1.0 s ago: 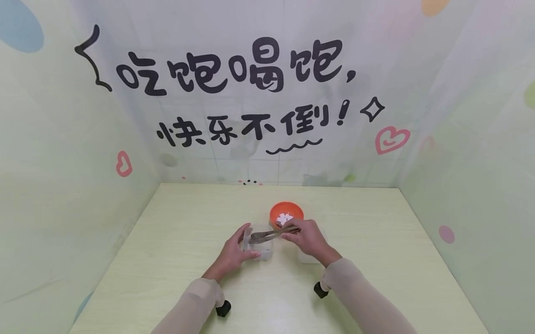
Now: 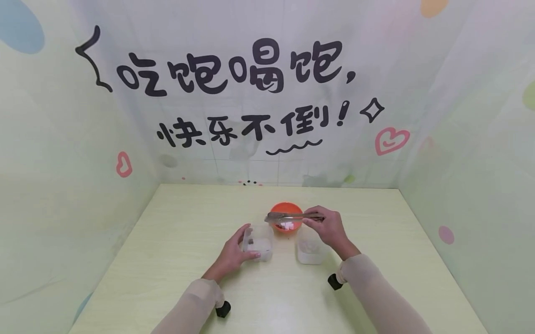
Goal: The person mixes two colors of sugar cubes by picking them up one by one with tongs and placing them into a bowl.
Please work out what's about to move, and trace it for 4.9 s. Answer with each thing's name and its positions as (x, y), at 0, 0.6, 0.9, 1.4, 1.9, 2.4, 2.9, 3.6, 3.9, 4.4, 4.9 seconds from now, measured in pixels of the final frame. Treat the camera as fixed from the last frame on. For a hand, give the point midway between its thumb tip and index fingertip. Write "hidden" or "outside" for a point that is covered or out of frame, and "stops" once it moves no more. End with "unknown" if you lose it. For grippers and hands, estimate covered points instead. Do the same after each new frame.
metal tongs: (293, 217) (302, 217) (304, 217) (294, 220) (278, 231) (274, 237) (270, 238) (270, 236) (269, 236) (272, 235) (276, 231)
right hand: (296, 218) (303, 218) (304, 218) (296, 220) (281, 231) (274, 236) (270, 237) (268, 237) (267, 237) (271, 236) (277, 232)

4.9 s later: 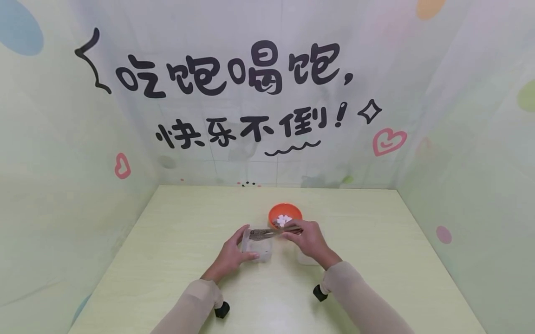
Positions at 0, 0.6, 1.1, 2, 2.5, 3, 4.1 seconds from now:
metal tongs: (275, 232) (286, 226) (296, 222) (305, 220) (299, 220) (286, 226) (271, 239)
brown sugar cube: (252, 237) (261, 230) (270, 224) (280, 225) hidden hidden hidden
right hand: (276, 232) (287, 227) (297, 222) (305, 221) (300, 222) (289, 227) (271, 240)

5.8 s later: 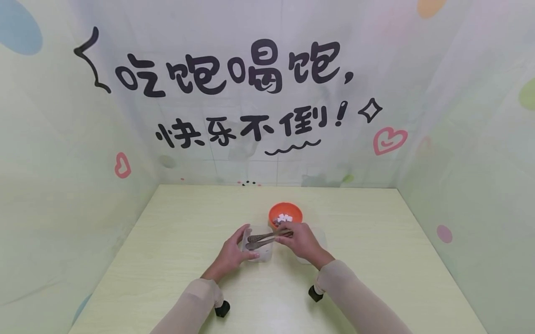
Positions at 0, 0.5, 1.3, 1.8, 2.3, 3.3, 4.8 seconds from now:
metal tongs: (269, 238) (269, 238) (275, 231) (286, 225) (296, 219) (302, 219) (282, 230)
brown sugar cube: hidden (249, 244) (252, 237) (261, 229) (271, 223) (279, 223) hidden
right hand: (268, 237) (268, 237) (276, 232) (287, 225) (298, 220) (304, 220) (284, 231)

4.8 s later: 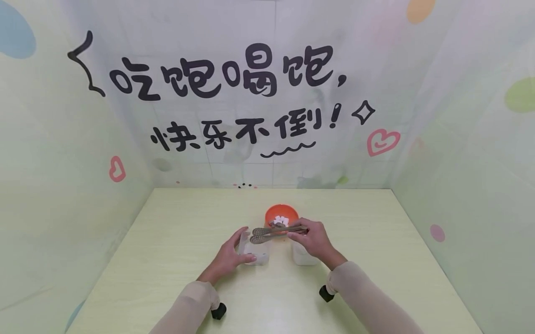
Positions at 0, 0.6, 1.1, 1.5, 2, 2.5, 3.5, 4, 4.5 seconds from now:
metal tongs: (278, 232) (271, 240) (269, 242) (268, 242) (265, 244) (266, 242) (275, 230) (280, 226) (287, 221)
brown sugar cube: hidden hidden hidden hidden hidden (247, 250) (252, 237) (256, 233) (262, 225)
right hand: (280, 232) (272, 240) (268, 242) (266, 242) (264, 244) (266, 241) (277, 230) (282, 226) (290, 221)

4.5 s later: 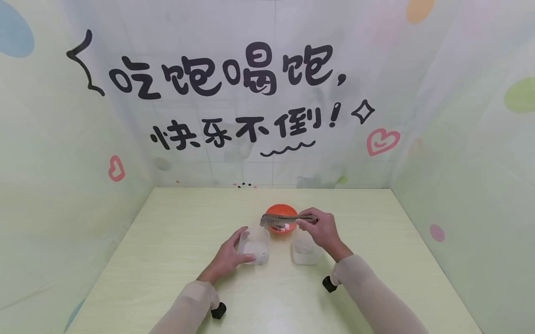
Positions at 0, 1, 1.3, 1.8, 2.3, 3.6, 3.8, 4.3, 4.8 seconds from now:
metal tongs: (288, 220) (297, 219) (297, 218) (286, 218) (275, 230) (267, 240) (267, 241) (268, 238) (271, 234)
brown sugar cube: (262, 224) (274, 223) (274, 223) hidden hidden hidden hidden hidden hidden
right hand: (290, 219) (299, 220) (298, 218) (289, 219) (278, 229) (266, 240) (266, 240) (268, 238) (272, 233)

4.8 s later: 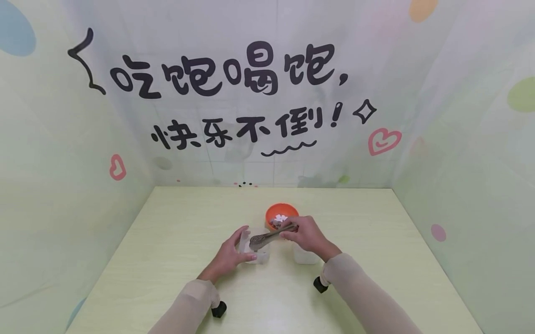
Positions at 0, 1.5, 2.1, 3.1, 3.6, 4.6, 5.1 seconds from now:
metal tongs: (273, 235) (287, 220) (296, 217) (296, 217) (283, 224) (275, 234) (275, 233)
brown sugar cube: (252, 248) (264, 229) (272, 223) (276, 226) hidden hidden hidden
right hand: (273, 234) (289, 219) (298, 215) (298, 216) (286, 223) (274, 229) (274, 225)

